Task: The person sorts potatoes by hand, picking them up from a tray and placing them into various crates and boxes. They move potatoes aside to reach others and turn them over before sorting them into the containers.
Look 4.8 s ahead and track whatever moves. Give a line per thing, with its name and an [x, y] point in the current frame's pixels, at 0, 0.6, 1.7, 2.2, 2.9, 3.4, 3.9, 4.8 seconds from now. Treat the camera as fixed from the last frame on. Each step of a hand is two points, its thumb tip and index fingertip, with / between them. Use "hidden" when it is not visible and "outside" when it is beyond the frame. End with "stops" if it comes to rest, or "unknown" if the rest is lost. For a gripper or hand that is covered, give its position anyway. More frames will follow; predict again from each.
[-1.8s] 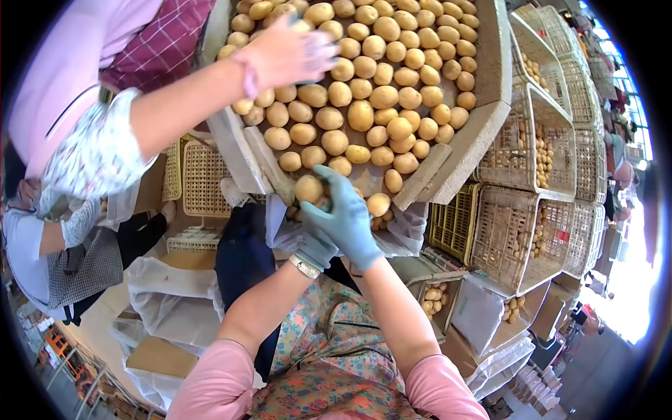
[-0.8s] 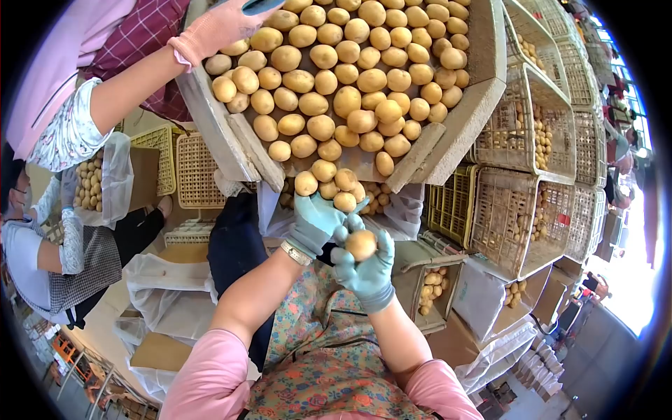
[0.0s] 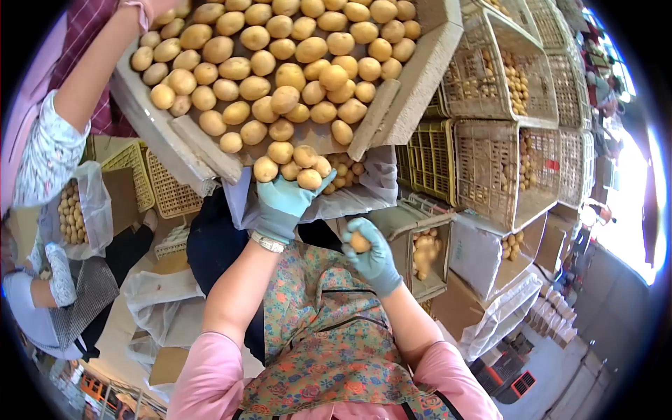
small oval potato: [341, 132] [341, 132] hidden [424, 230] hidden hidden hidden hidden
pale round potato: hidden hidden hidden [344, 121] [344, 121] [308, 116] [296, 180] hidden
handful of potatoes: [294, 167] [267, 174] [285, 162] [289, 163] [288, 163] [288, 163] [286, 163] [275, 157]
left hand: [268, 160]/[295, 144] [258, 164]/[274, 149] [282, 165]/[299, 142] [256, 158]/[289, 135] [255, 157]/[287, 134] [255, 158]/[289, 132] [274, 193]/[273, 166] [271, 173]/[276, 152]
right hand: [367, 229]/[354, 225] [274, 183]/[263, 159] [331, 132]/[332, 125] [414, 231]/[427, 210] [347, 91]/[339, 72] [311, 123]/[308, 101] [316, 165]/[276, 176] [275, 177]/[260, 141]

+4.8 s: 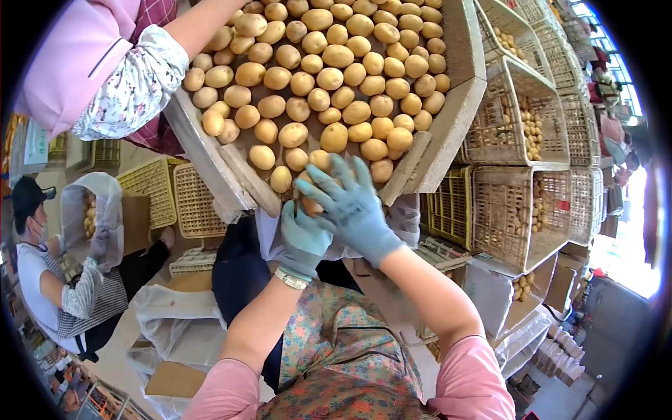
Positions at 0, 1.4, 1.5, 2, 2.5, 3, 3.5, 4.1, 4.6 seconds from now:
large yellow potato: hidden hidden hidden hidden [357, 187] [357, 187] [355, 204] [353, 229] [518, 292]
handful of potatoes: [310, 194] [300, 204] [295, 204] [307, 203] [317, 204] [327, 204] [324, 205] [315, 204] [324, 204]
left hand: [304, 209]/[312, 190] [286, 205]/[323, 188] [288, 203]/[321, 187] [290, 203]/[317, 185] [351, 217]/[329, 187] [300, 194]/[329, 178] [300, 198]/[329, 178] [285, 204]/[328, 190] [291, 195]/[322, 176]
right hand: [314, 214]/[305, 179] [305, 190]/[290, 168] [293, 180]/[282, 160] [325, 168]/[321, 154] [283, 196]/[288, 179] [511, 273]/[516, 262] [356, 199]/[350, 188] [362, 245]/[344, 200] [518, 291]/[518, 276]

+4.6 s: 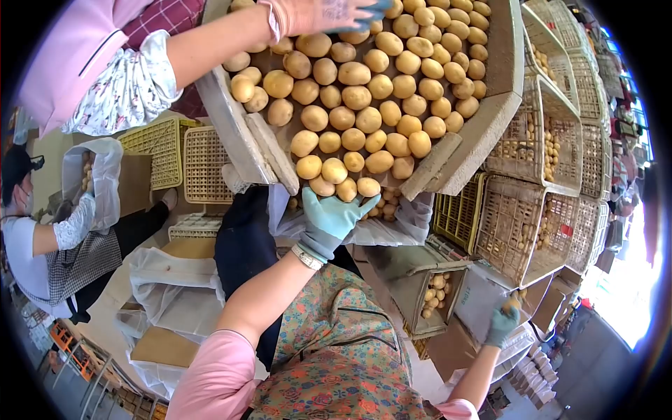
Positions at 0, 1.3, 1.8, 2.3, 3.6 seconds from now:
handful of potatoes: [344, 188] [325, 181] [346, 186] [356, 188] [312, 179]
left hand: [312, 174]/[345, 159] [310, 178]/[336, 159] [314, 175]/[343, 162] [328, 188]/[335, 161] [324, 190]/[348, 174]
right hand: [511, 304]/[513, 290] [344, 184]/[338, 154] [422, 198]/[423, 177] [296, 186]/[289, 152] [305, 133]/[304, 107]

